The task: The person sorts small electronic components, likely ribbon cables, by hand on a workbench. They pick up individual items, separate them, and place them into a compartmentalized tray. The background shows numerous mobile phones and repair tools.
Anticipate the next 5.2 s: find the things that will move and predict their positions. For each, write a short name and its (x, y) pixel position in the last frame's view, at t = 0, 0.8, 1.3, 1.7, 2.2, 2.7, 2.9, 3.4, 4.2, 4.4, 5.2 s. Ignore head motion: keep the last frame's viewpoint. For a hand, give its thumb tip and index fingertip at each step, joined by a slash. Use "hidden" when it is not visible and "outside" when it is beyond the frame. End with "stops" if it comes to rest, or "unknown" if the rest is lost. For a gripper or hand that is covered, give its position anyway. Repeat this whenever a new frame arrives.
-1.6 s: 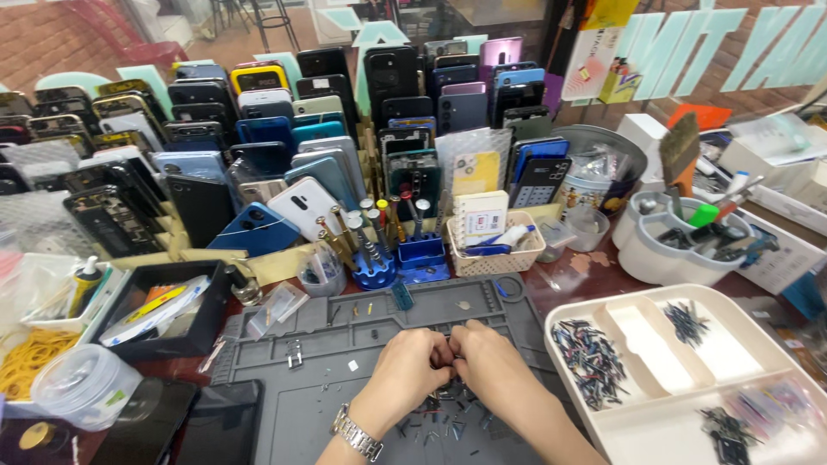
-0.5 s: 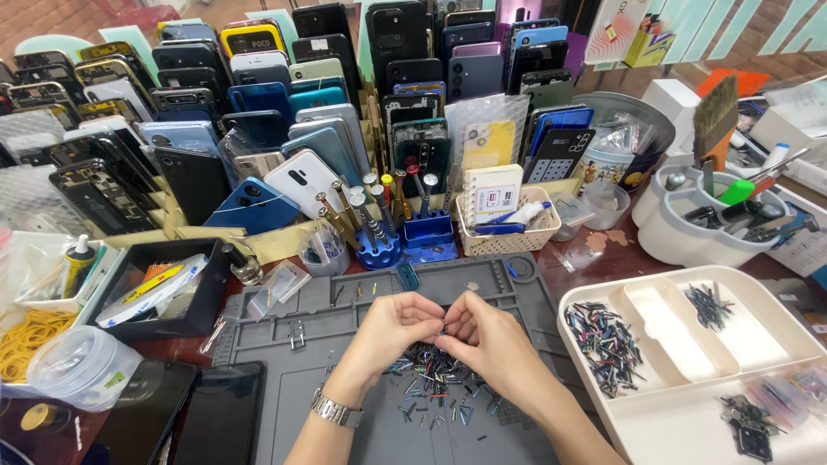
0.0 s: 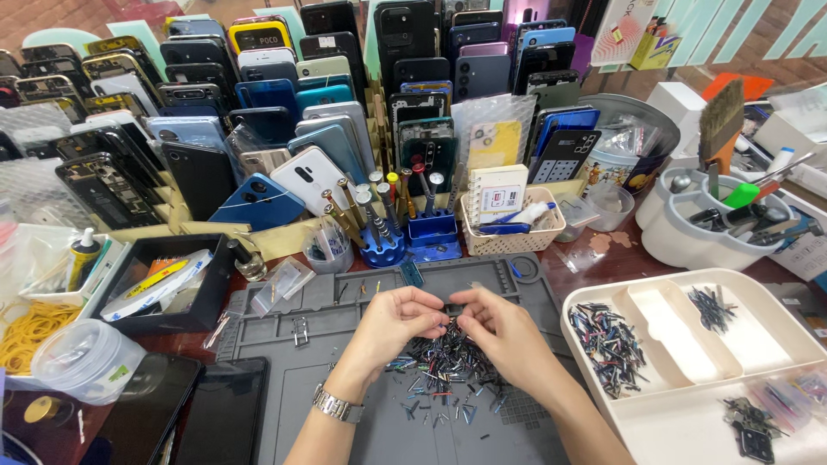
small bunch of thin phone buttons: (452, 311) (466, 309) (459, 313) (462, 312) (453, 309) (460, 306) (476, 305) (531, 299) (652, 345) (620, 331) hidden
left hand: (438, 313)/(441, 305) (455, 332)/(451, 325) (449, 326)/(442, 327) (449, 346)/(446, 339) (445, 308)/(442, 298) (448, 300)/(446, 294) (461, 302)/(458, 295) (521, 300)/(515, 292) (646, 346)/(640, 342) (614, 340)/(606, 333) (446, 360)/(441, 329)
right hand: (460, 319)/(453, 306) (475, 309)/(474, 297) (472, 311)/(475, 308) (472, 313)/(475, 311) (456, 317)/(449, 310) (470, 306)/(466, 304) (482, 307)/(480, 303) (537, 304)/(537, 298) (658, 354)/(664, 341) (629, 340)/(637, 331) (463, 351)/(462, 333)

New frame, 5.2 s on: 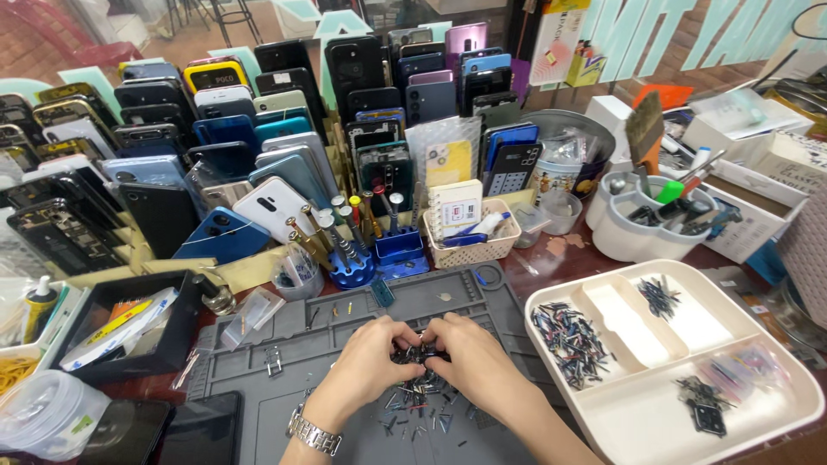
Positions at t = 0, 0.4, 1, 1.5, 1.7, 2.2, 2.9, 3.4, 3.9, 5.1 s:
small bunch of thin phone buttons: hidden (417, 347) (419, 336) (417, 329) (422, 323) (420, 326) (419, 327) (422, 320) (585, 320) hidden
left hand: (419, 375)/(412, 345) (414, 358)/(407, 353) (415, 343)/(414, 343) (418, 338)/(419, 340) (417, 337)/(419, 338) (415, 335)/(416, 327) (414, 332)/(416, 327) (417, 320)/(419, 317) (583, 324)/(578, 317) (411, 366)/(406, 349)
right hand: (435, 364)/(433, 346) (424, 355)/(426, 348) (424, 338)/(424, 333) (424, 327)/(422, 327) (432, 321)/(430, 320) (428, 324)/(429, 325) (424, 334)/(420, 328) (426, 321)/(423, 323) (587, 327)/(589, 328) (438, 351)/(426, 343)

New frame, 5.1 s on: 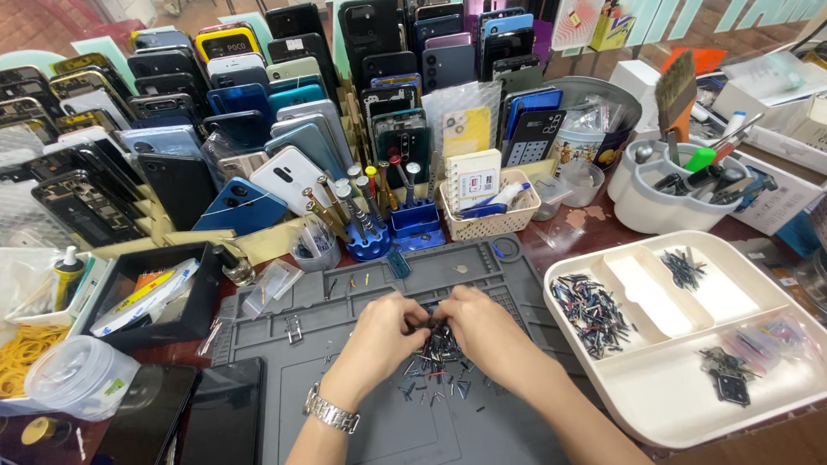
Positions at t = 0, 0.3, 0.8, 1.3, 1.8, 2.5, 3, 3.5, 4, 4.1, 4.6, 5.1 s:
left hand: (426, 336)/(421, 320) (426, 351)/(423, 321) (414, 322)/(419, 316) (413, 326)/(419, 314) (428, 333)/(422, 323) (419, 308)/(436, 302) (418, 307)/(429, 303) (407, 299)/(428, 301) (421, 308)/(435, 300) stops
right hand: (453, 321)/(442, 314) (452, 354)/(450, 318) (447, 329)/(440, 309) (449, 321)/(447, 311) (443, 340)/(442, 322) (451, 301)/(438, 295) (437, 324)/(432, 312) (432, 322)/(436, 310) (432, 318)/(438, 310) stops

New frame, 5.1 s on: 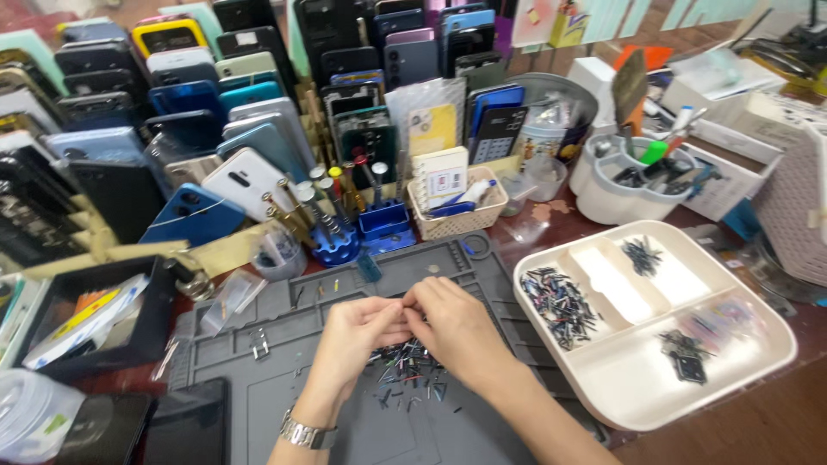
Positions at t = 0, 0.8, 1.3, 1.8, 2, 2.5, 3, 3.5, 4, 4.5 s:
small bunch of thin phone buttons: hidden (427, 308) (579, 291) hidden hidden hidden hidden hidden hidden hidden
left hand: (396, 304)/(409, 306) (421, 308)/(422, 304) (571, 300)/(570, 286) (493, 285)/(488, 274) (434, 289)/(428, 282) (391, 302)/(392, 300) (401, 345)/(390, 330) (391, 324)/(387, 319) (377, 326)/(376, 317) (356, 364)/(350, 355)
right hand: (408, 316)/(415, 306) (436, 309)/(441, 310) (588, 299)/(592, 296) (555, 295)/(559, 284) (482, 312)/(486, 300) (416, 342)/(410, 320) (423, 318)/(418, 312) (427, 337)/(436, 327) (417, 329)/(418, 319) (377, 361)/(382, 354)

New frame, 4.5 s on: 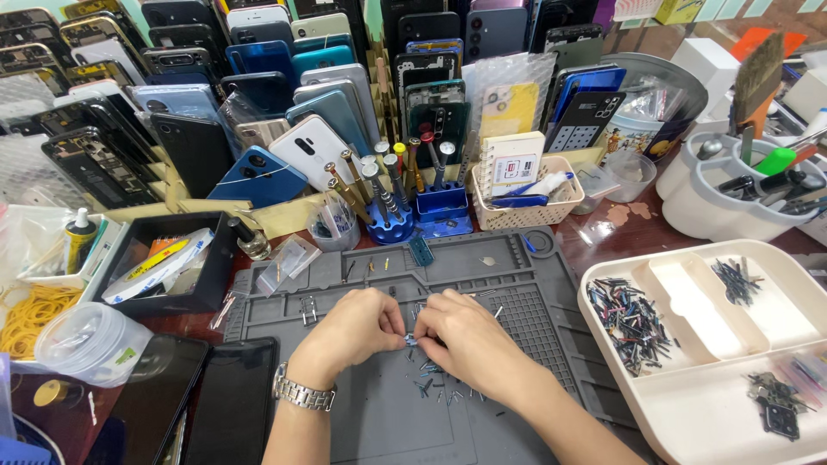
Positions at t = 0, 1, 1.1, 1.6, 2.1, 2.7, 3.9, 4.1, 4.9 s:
small bunch of thin phone buttons: (411, 340) (437, 298) (437, 299) (437, 302) (444, 297) (655, 315) hidden hidden hidden
left hand: (399, 346)/(394, 336) (422, 301)/(424, 291) (424, 302)/(424, 290) (430, 304)/(428, 291) (438, 294)/(440, 296) (646, 310)/(638, 306) (411, 289)/(406, 294) (411, 308)/(402, 305) (429, 318)/(424, 312)
right hand: (422, 347)/(428, 341) (444, 303)/(433, 294) (444, 302)/(434, 295) (439, 313)/(437, 305) (447, 301)/(446, 304) (655, 319)/(662, 324) (459, 310)/(446, 304) (464, 313)/(456, 316) (465, 302)/(457, 299)

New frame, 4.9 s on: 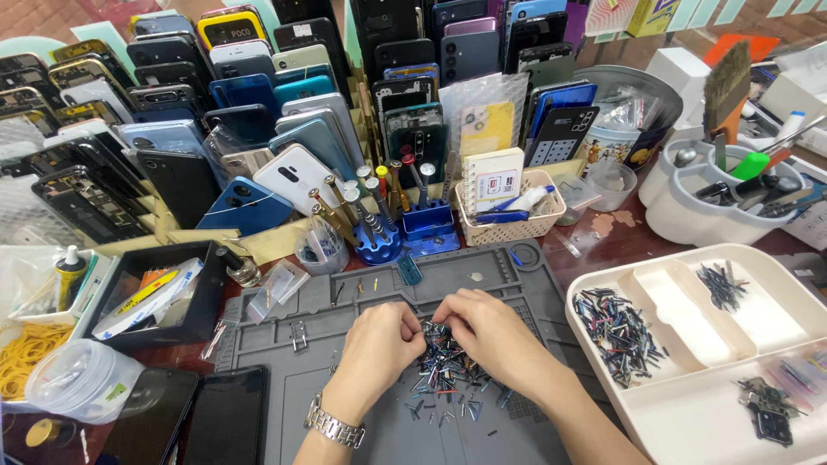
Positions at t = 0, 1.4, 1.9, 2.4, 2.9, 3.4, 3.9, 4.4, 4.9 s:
small bunch of thin dark phone buttons: hidden hidden hidden (440, 301) (435, 303) (455, 291) (452, 294) (451, 295) (445, 299)
left hand: (417, 338)/(413, 333) (415, 320)/(409, 318) (416, 320)/(413, 318) (430, 313)/(429, 314) (425, 313)/(421, 309) (425, 329)/(419, 325) (429, 337)/(421, 327) (423, 321)/(420, 321) (444, 325)/(436, 325)
right hand: (451, 322)/(444, 319) (454, 296)/(454, 290) (454, 298)/(453, 289) (450, 303)/(444, 294) (453, 297)/(452, 300) (455, 291)/(458, 294) (453, 296)/(453, 295) stops

